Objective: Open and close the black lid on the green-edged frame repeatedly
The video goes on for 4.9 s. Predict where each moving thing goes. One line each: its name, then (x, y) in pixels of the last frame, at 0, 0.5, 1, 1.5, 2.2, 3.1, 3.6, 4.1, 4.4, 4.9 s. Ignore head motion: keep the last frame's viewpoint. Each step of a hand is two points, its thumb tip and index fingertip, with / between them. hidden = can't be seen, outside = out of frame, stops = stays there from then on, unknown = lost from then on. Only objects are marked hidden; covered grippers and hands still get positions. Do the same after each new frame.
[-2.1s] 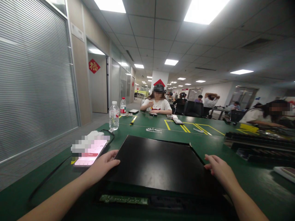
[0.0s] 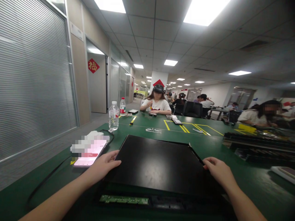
left hand: (123, 161)/(127, 152) (122, 161)/(127, 152) (123, 161)/(127, 152) (124, 161)/(126, 151) (123, 158)/(126, 153) (121, 155)/(121, 152) (120, 161)/(120, 161) (119, 161)/(120, 161) (118, 162)/(119, 161) (119, 168)/(122, 155)
right hand: (205, 161)/(203, 163) (205, 161)/(203, 163) (205, 162)/(203, 163) (208, 161)/(206, 162) (206, 171)/(198, 166) (207, 172)/(197, 165) (206, 173)/(196, 165) stops

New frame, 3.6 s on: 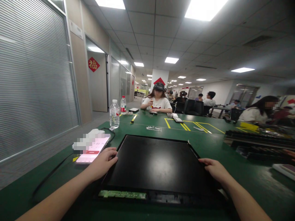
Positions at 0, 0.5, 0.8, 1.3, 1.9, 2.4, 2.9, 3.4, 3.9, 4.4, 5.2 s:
left hand: (120, 157)/(120, 157) (119, 157)/(120, 157) (118, 158)/(119, 157) (119, 164)/(121, 151) (113, 187)/(127, 166) (112, 187)/(127, 167) (111, 186)/(127, 167) (116, 183)/(127, 166) (115, 160)/(119, 156) (113, 159)/(119, 155) (110, 160)/(119, 155)

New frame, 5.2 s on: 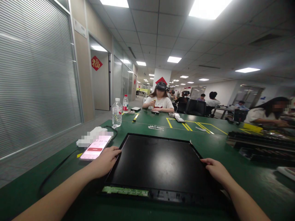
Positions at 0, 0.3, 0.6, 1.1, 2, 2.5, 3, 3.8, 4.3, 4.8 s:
flat black lid panel: (159, 160) (159, 161) (159, 160) (159, 161) (159, 157) (160, 157) (159, 156) (161, 153) (164, 150) (163, 149)
left hand: (116, 157)/(124, 153) (115, 157)/(124, 152) (115, 157)/(123, 151) (116, 158)/(124, 148) (123, 148)/(121, 141) (124, 153)/(122, 142) (122, 149)/(122, 140) (123, 145)/(126, 135) (124, 144)/(126, 132) (121, 140)/(124, 131)
right hand: (208, 169)/(199, 161) (208, 169)/(199, 162) (208, 168)/(199, 162) (209, 169)/(199, 162) (209, 167)/(200, 161) (209, 167)/(200, 161) (209, 167)/(200, 160) (210, 163)/(203, 159) (208, 156)/(206, 157) (216, 149)/(211, 145)

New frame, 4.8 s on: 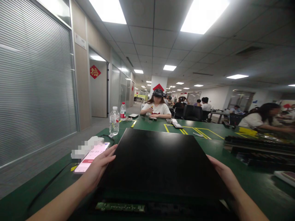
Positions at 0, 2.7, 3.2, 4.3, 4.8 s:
flat black lid panel: (157, 161) hidden (220, 159) (216, 157) (195, 156)
left hand: (116, 155)/(119, 144) (123, 166)/(126, 160) (123, 167)/(127, 162) (122, 167)/(126, 160) (120, 157)/(123, 153)

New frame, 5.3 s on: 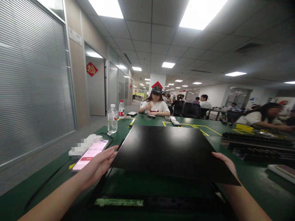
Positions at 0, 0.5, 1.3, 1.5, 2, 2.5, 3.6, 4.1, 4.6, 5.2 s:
flat black lid panel: (168, 150) (159, 148) (153, 153) (153, 155) (154, 157) (154, 160) stops
left hand: (115, 150)/(118, 146) (120, 146)/(121, 140) (120, 147)/(119, 139) (121, 148)/(121, 141) (125, 152)/(124, 144) (127, 154)/(125, 148) (124, 159)/(127, 150) (125, 158)/(123, 149) (125, 159)/(123, 150) (123, 160)/(122, 150)
right hand: (209, 153)/(204, 150) (202, 151)/(195, 146) (197, 156)/(193, 151) (198, 152)/(196, 148) (199, 150)/(196, 150) (197, 151)/(195, 152) (199, 153)/(197, 156) (199, 153)/(197, 156) (197, 155)/(196, 157) (196, 156)/(195, 159)

